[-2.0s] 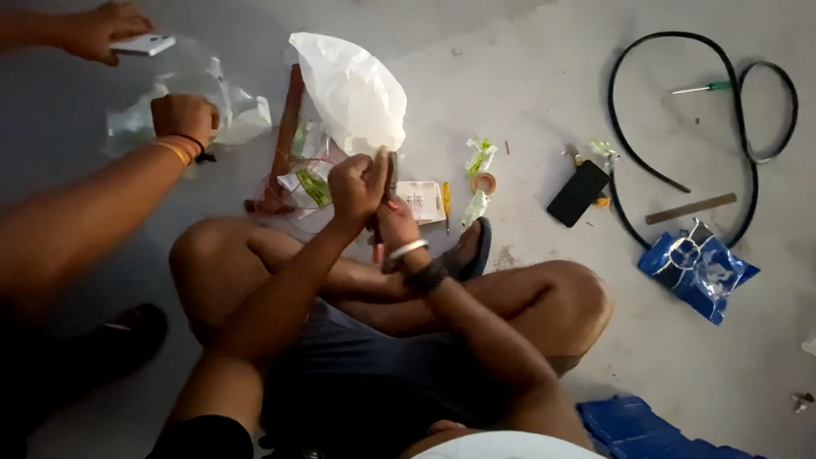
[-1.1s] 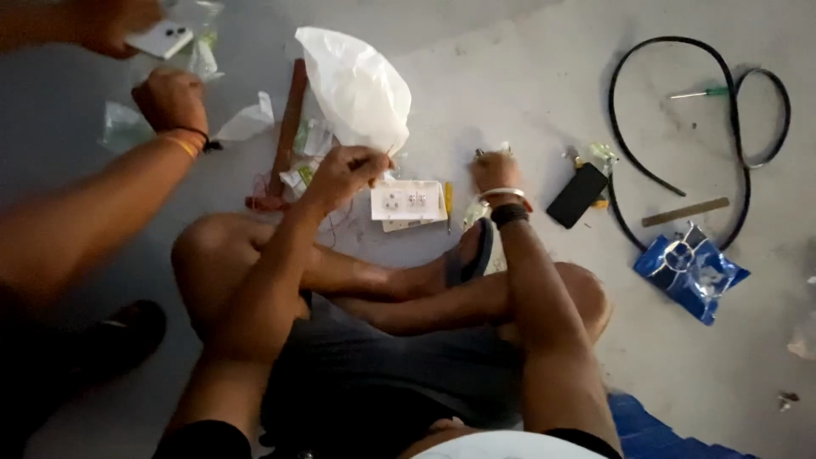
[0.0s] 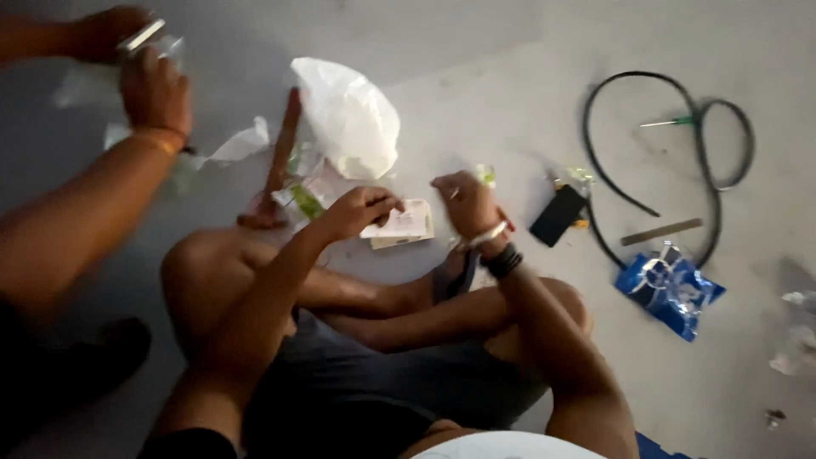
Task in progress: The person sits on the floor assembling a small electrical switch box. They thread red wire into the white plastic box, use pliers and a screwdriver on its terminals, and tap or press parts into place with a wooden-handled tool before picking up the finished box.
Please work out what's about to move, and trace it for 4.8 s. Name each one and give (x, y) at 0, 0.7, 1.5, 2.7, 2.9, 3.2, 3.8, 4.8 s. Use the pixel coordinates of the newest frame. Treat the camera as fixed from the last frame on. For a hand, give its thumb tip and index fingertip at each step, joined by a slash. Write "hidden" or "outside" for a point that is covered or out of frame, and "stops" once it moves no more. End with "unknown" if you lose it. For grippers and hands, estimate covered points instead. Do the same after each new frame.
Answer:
coil of thin red wire: (300, 204) (308, 196) (310, 201) (323, 198) (313, 200) (298, 204) (302, 200) (317, 204)
left hand: (395, 203)/(398, 215) (402, 215)/(406, 217) (418, 206)/(410, 207) (416, 211)/(417, 201) (419, 210)/(420, 205) (410, 198)/(408, 200) (417, 195)/(414, 200) (406, 207)/(400, 207)
right hand: (439, 186)/(439, 179) (415, 213)/(421, 212) (425, 193)/(436, 208) (431, 204)/(429, 198) (428, 205)/(425, 195) (422, 190)/(418, 183) (423, 194)/(426, 187) (433, 197)/(433, 176)

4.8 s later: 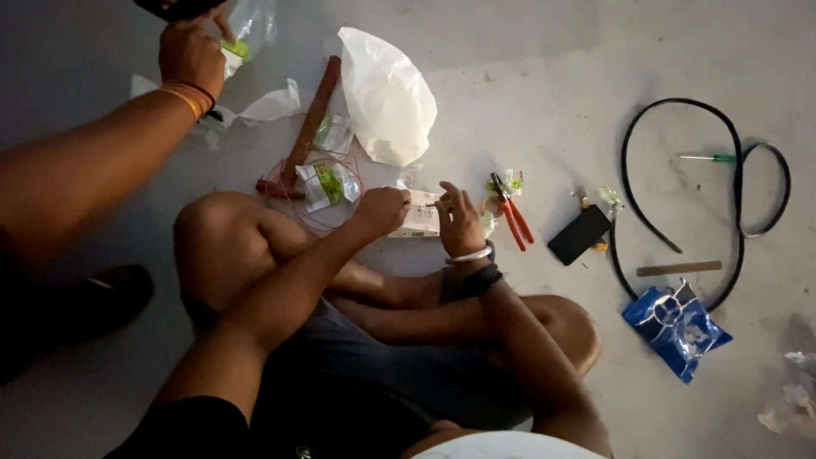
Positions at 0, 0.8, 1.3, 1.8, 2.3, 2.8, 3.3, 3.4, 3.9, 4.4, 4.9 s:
right hand: (439, 204)/(444, 183) (432, 204)/(438, 187) (430, 210)/(433, 198) (430, 209)/(433, 197) (430, 210)/(429, 197) (428, 206)/(429, 191) stops

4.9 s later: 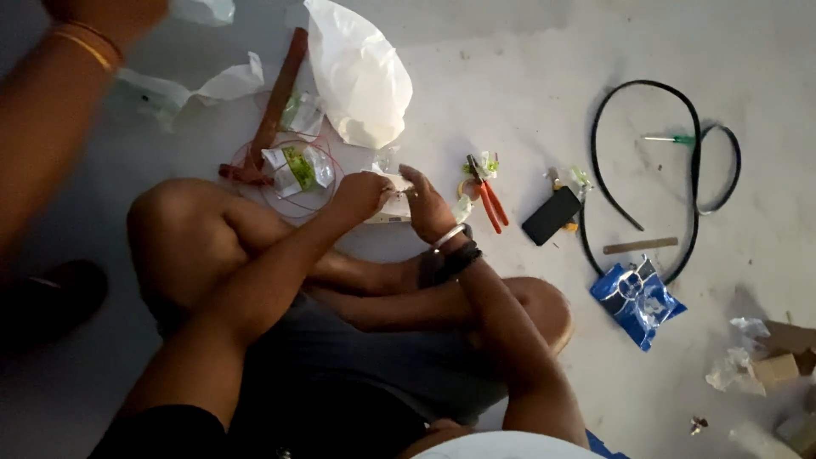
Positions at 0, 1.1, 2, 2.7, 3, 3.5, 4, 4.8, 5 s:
red-handled pliers: (486, 193) (486, 193) (486, 193) (486, 193) (486, 193) (489, 189) (479, 180) (400, 233) (377, 239)
white socket faceplate: (395, 199) (395, 199) hidden (395, 190) (393, 197) (376, 209) stops
coil of thin red wire: (294, 172) (289, 167) hidden (314, 173) (313, 172) (321, 164) (313, 165) (284, 175) (283, 173)
left hand: (388, 194)/(387, 192) (385, 195)/(386, 191) (377, 231)/(368, 219) (396, 190)/(387, 181) (388, 190)/(381, 183) (384, 199)/(376, 192) (381, 198)/(374, 193) (376, 183)/(368, 179) (372, 183)/(365, 179)
right hand: (407, 189)/(406, 169) (419, 188)/(418, 174) (410, 232)/(410, 205) (389, 217)/(391, 186) (387, 221)/(385, 189) (463, 186)/(480, 171) (469, 188)/(477, 179) (384, 249)/(380, 246) (365, 247)/(355, 250)

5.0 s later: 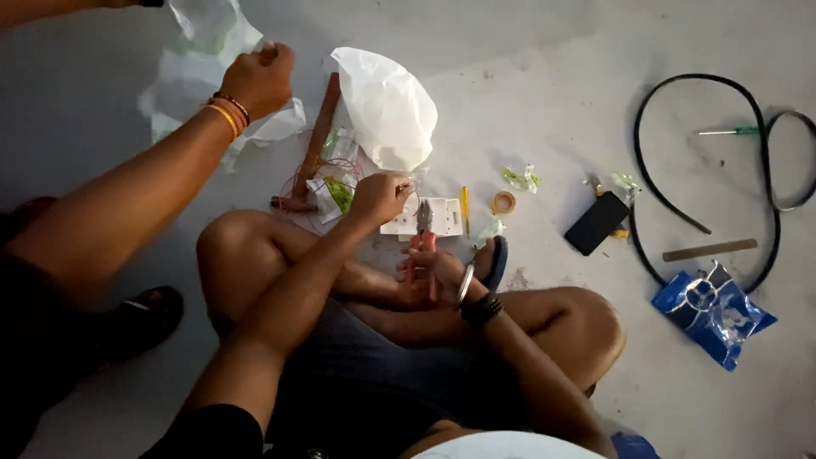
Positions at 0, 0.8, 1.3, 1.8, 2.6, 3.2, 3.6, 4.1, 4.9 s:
red-handled pliers: (423, 242) (420, 236) (423, 238) (414, 247) (442, 221) (445, 220) (446, 223) (448, 217) (421, 249)
white socket faceplate: (407, 217) (407, 217) (407, 217) (407, 217) (423, 217) (420, 215) (427, 207) (419, 184) (423, 172)
coil of thin red wire: (329, 187) (336, 189) (338, 191) (307, 172) (350, 184) stops
left hand: (413, 190)/(408, 188) (420, 207)/(417, 202) (420, 209)/(417, 205) (365, 189)/(367, 184) (427, 208)/(427, 212) (425, 209)/(426, 212) (444, 214)/(415, 212) (444, 207)/(407, 209) (427, 173)/(418, 197)
right hand: (414, 250)/(406, 254) (409, 242)/(401, 241) (408, 247)/(411, 245) (410, 266)/(397, 251) (437, 243)/(443, 237) (443, 235)/(449, 225) (435, 240)/(430, 236) (436, 235)/(432, 231) (437, 212)/(430, 218)

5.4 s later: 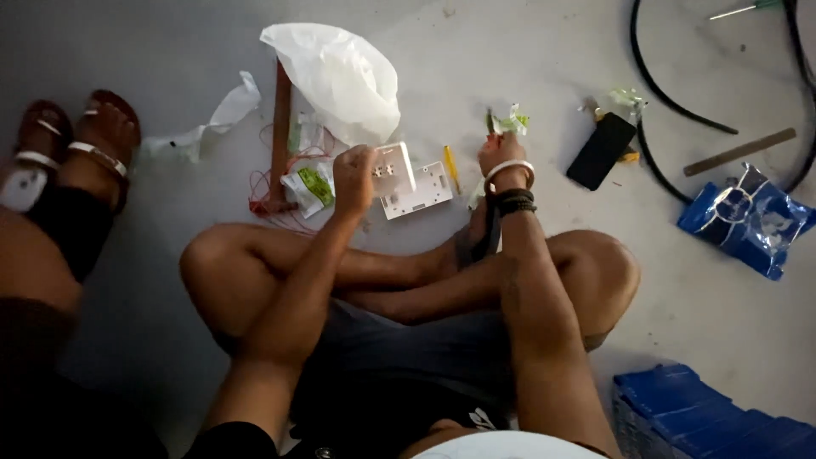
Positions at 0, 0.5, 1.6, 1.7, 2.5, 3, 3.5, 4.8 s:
small yellow screwdriver: (451, 167) (439, 155) (431, 169) (430, 170) (422, 172) (420, 168) (409, 170) (419, 172)
white socket faceplate: (389, 170) (393, 179) (399, 189) stops
left hand: (369, 149)/(375, 165) (392, 166)/(389, 182) (396, 167)/(399, 178) (402, 172)/(401, 184) (410, 183)/(411, 181) (415, 180)/(411, 182) (419, 178)/(412, 182) (413, 180)/(411, 177)
right hand: (483, 145)/(494, 144) (445, 164)/(446, 151) (420, 189)/(442, 166) (422, 184)/(444, 160) (428, 177)/(430, 185) (425, 166)/(434, 187) (417, 174)/(426, 185) (427, 173)/(437, 174)

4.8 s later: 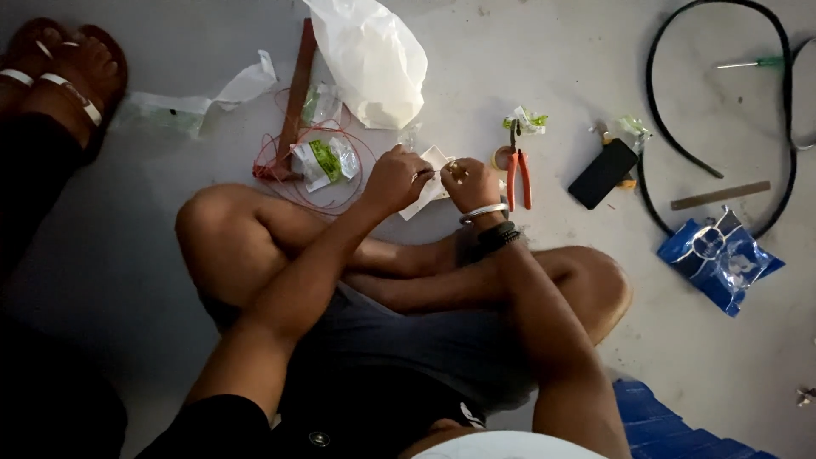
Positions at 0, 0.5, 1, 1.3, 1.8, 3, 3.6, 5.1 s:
small yellow screwdriver: (455, 172) (455, 165) (442, 161) (469, 142) (433, 164) hidden hidden (465, 145)
left hand: (432, 176)/(430, 172) (430, 173)/(427, 170) (430, 172)/(426, 170) (418, 179)/(416, 165) (421, 177)/(421, 168) (418, 174)/(414, 168) (420, 174)/(418, 165) (415, 180)/(407, 162)
right hand: (444, 171)/(453, 173) (439, 164)/(440, 164) (434, 162)/(435, 163) (460, 141)/(468, 125) (433, 158)/(442, 148) (425, 161)/(426, 147) (423, 163)/(426, 146) (453, 140)/(459, 129)

